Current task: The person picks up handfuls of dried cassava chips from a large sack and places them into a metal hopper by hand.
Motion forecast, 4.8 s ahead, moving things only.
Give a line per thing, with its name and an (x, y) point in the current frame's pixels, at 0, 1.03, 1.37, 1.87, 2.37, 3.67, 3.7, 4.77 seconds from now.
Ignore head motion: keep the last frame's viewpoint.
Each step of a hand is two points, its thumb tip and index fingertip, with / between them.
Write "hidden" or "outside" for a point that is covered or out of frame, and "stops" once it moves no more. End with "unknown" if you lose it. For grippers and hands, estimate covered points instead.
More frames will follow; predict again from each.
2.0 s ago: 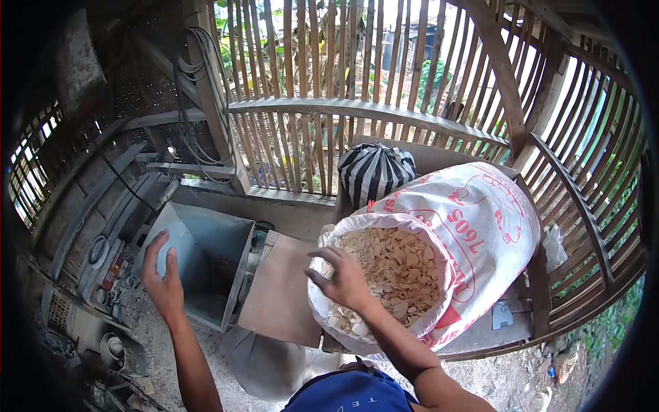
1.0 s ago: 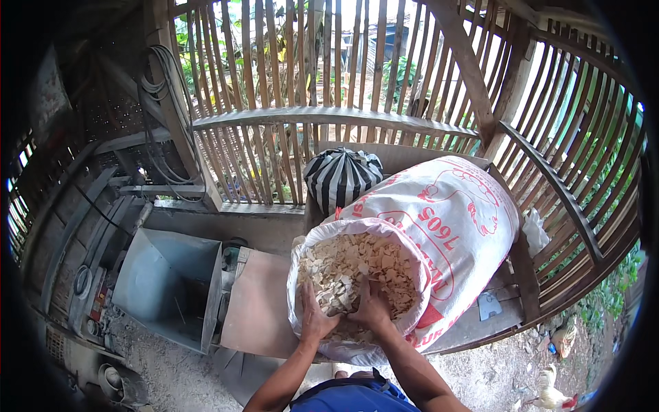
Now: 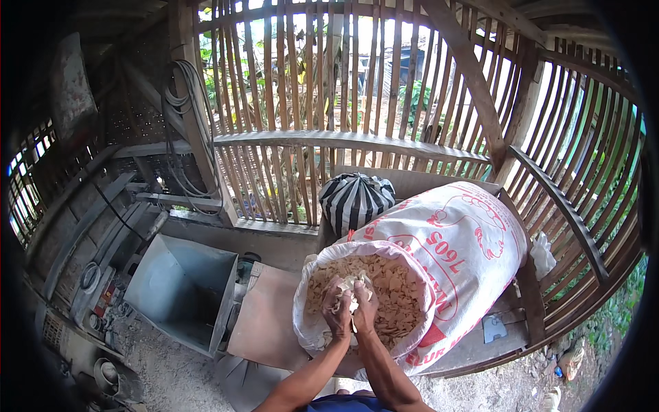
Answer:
handful of dried cassava chips: (351, 291) (181, 274) (186, 277) (183, 279) (184, 279) (181, 284) (182, 284) hidden
left hand: (346, 293)/(340, 282) (159, 263)/(162, 258) (168, 268)/(174, 269) (174, 277)/(174, 276) (178, 284)/(174, 278) (182, 280)/(176, 287) (183, 280)/(177, 287) (337, 309)/(318, 299)
right hand: (357, 285)/(356, 279) (168, 249)/(171, 250) (175, 270)/(178, 264) (188, 287)/(184, 266) (194, 285)/(186, 269) (197, 286)/(193, 281) (197, 286)/(193, 281) (321, 261)/(329, 255)

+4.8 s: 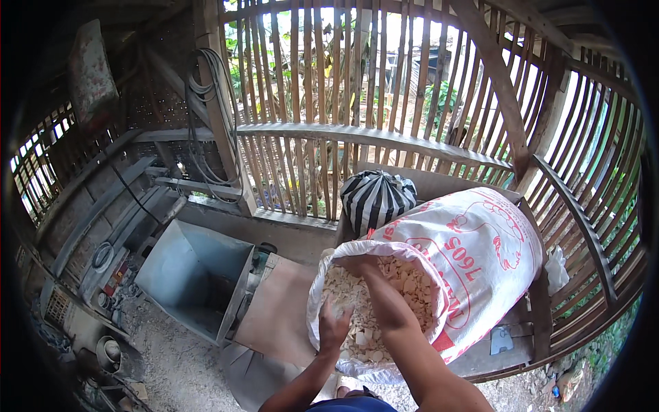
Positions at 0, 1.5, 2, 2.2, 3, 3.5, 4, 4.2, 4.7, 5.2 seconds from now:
handful of dried cassava chips: hidden (364, 286) (314, 230) (219, 216) (198, 263) (195, 262) (195, 264) (192, 266) (190, 266) hidden
left hand: (349, 306)/(331, 294) (364, 287)/(354, 278) (316, 239)/(301, 220) (214, 222)/(201, 205) (184, 249)/(185, 251) (190, 259)/(186, 258) (188, 272)/(183, 259) (189, 272)/(184, 259) (190, 269)/(186, 262) (203, 294)/(196, 284)
right hand: (338, 256)/(346, 251) (369, 282)/(362, 282) (328, 227)/(320, 230) (228, 209)/(223, 211) (193, 270)/(199, 252) (198, 264)/(195, 247) (203, 269)/(195, 251) (206, 272)/(193, 255) (203, 274)/(199, 255) (329, 301)/(336, 273)

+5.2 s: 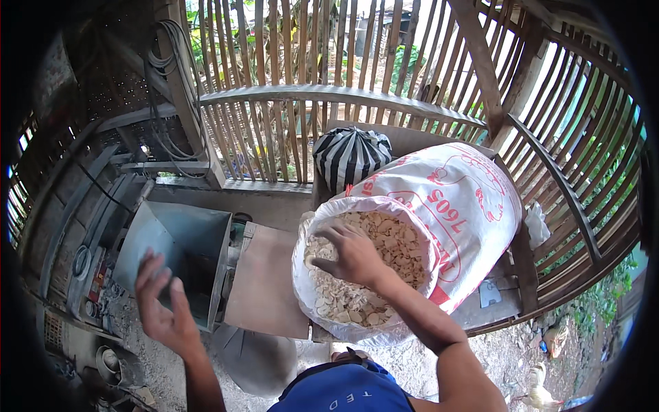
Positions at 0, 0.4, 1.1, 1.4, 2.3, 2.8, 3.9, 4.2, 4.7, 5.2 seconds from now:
handful of dried cassava chips: hidden hidden hidden hidden (338, 266) (338, 253) (255, 183) (179, 223) (180, 242) (169, 247)
left hand: (184, 278)/(175, 267) (350, 330)/(337, 285) (345, 322)/(323, 275) (342, 327)/(328, 279) (343, 283)/(307, 246) (326, 244)/(328, 239) (246, 176)/(240, 166) (159, 202)/(167, 202) (167, 242)/(166, 238) (169, 248)/(165, 246)
right hand: (316, 266)/(319, 236) (376, 314)/(373, 282) (375, 317)/(366, 278) (369, 325)/(360, 275) (343, 289)/(361, 252) (329, 260)/(353, 241) (265, 172)/(254, 166) (172, 198)/(168, 196) (172, 232)/(182, 217) (178, 244)/(180, 232)

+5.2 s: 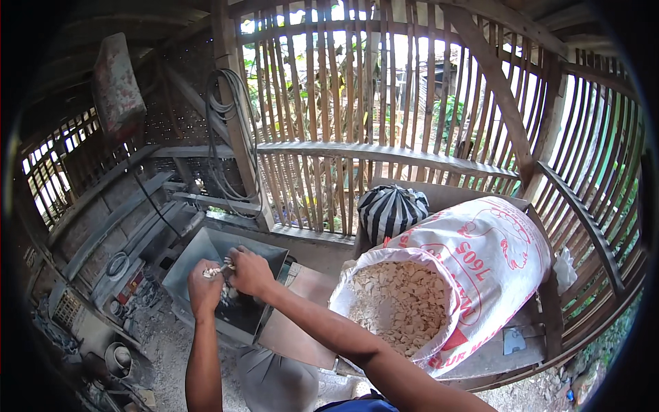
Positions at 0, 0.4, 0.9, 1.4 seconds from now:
left hand: (219, 272)/(216, 269) (233, 286)/(219, 282) (217, 294)/(203, 281) (331, 291)/(326, 281)
right hand: (228, 270)/(231, 260) (240, 265)/(245, 251) (389, 199)/(397, 199) (390, 208)/(394, 206)

